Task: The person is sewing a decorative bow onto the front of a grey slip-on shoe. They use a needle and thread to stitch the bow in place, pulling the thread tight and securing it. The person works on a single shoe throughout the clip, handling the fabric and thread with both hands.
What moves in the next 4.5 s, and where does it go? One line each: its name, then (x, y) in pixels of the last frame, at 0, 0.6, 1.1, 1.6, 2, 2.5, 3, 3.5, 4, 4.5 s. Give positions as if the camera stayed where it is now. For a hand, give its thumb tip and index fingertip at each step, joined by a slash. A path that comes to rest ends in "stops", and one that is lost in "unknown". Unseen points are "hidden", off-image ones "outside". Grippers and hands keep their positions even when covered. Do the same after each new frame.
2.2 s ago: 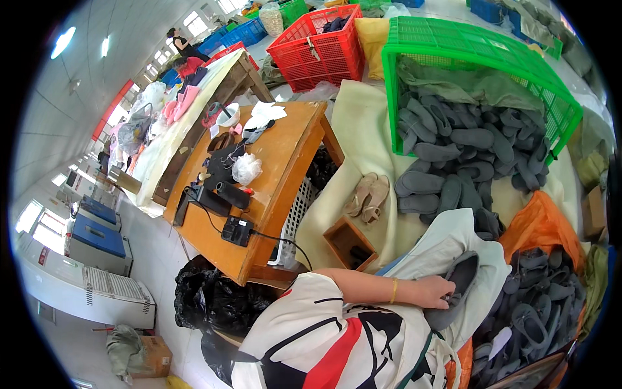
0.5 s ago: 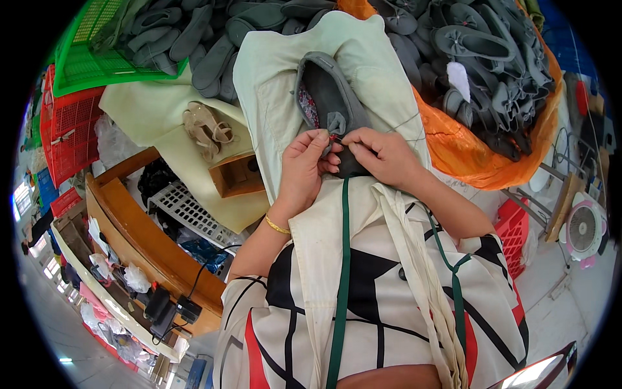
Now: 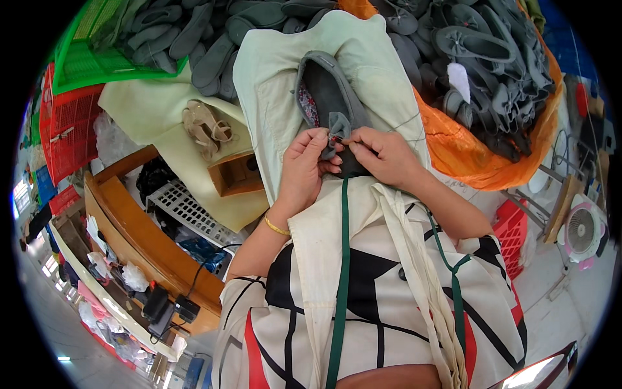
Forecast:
sewing needle with grey thread: (342, 143) (352, 142) (349, 145) (348, 144) (347, 146) (332, 141) (332, 135) (574, 98) (529, 78) (340, 146)
left hand: (323, 134)/(330, 132) (342, 145)/(342, 137) (343, 145)/(344, 138) (344, 146)/(346, 140) (348, 149)/(347, 145) (330, 144)/(329, 141) (336, 155)/(335, 151) (334, 166)/(333, 155) stops
right hand: (354, 147)/(350, 144) (356, 146)/(355, 149) (363, 148)/(357, 147) (353, 147)/(350, 141) (354, 138)/(347, 132) (336, 128)/(338, 128) (339, 138)/(349, 139) (583, 104)/(582, 112) (540, 83)/(537, 74) (353, 146)/(346, 141)

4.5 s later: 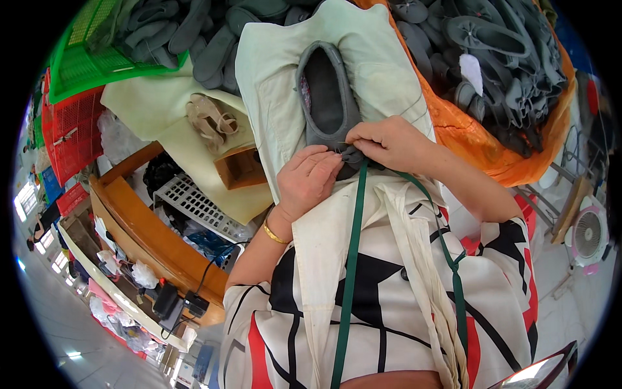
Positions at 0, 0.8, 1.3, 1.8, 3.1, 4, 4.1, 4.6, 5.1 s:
left hand: (336, 163)/(337, 157) (339, 163)/(337, 157) (341, 162)/(339, 158) (342, 172)/(345, 159) (338, 160)/(334, 151) (329, 156)/(322, 148) (329, 155)/(322, 149) (328, 153)/(323, 148) (328, 160)/(323, 150)
right hand: (360, 145)/(353, 140) (352, 144)/(347, 142) (345, 141)/(347, 135) (333, 143)/(331, 138) unknown

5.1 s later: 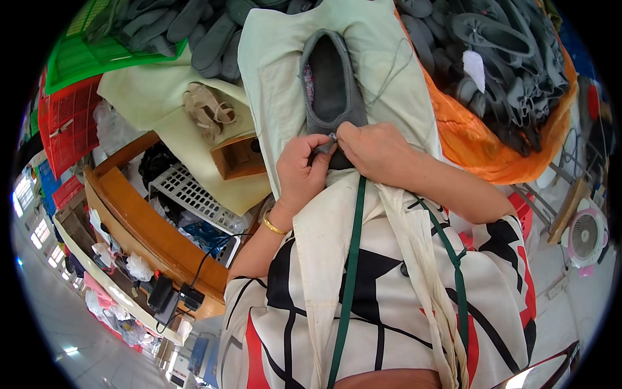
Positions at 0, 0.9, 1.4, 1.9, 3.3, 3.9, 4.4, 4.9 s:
grey slip-on shoe with bow: (331, 95) (326, 92) (330, 94) (335, 96) (330, 97) (258, 89) (296, 106) (294, 104)
sewing needle with grey thread: (336, 137) (338, 102) (339, 78) hidden (330, 74) (463, 39) (421, 50) (290, 84)
left hand: (328, 150)/(323, 140) (339, 150)/(340, 138) (336, 148)/(335, 134) (332, 150)/(332, 138) (336, 157)/(313, 156) (190, 98)/(194, 77) (253, 62)/(245, 61) (285, 96)/(271, 88)
right hand: (345, 145)/(352, 141) (341, 125)/(349, 127) (345, 69)/(346, 81) unknown

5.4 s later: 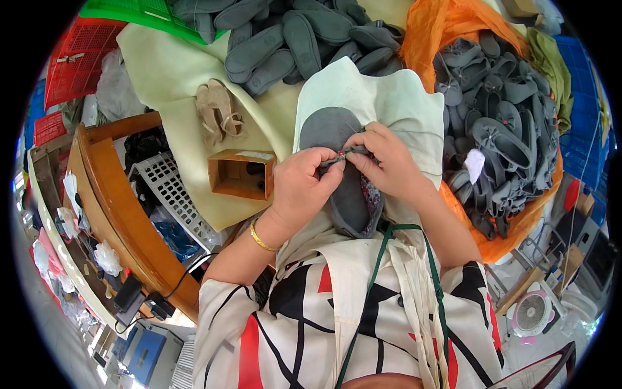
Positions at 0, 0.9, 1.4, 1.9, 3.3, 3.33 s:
sewing needle with grey thread: (344, 154) (374, 136) (397, 174) (394, 188) (345, 159) (345, 159)
left hand: (339, 165)/(333, 159) (328, 132)/(324, 142) (329, 135)/(324, 146) (334, 140)/(327, 138) (335, 143)/(330, 144) (335, 143)/(330, 144)
right hand: (353, 159)/(352, 146) (409, 112)/(394, 137) (432, 156)/(423, 186) (426, 171)/(412, 195) (359, 172)/(355, 167) (359, 172)/(355, 168)

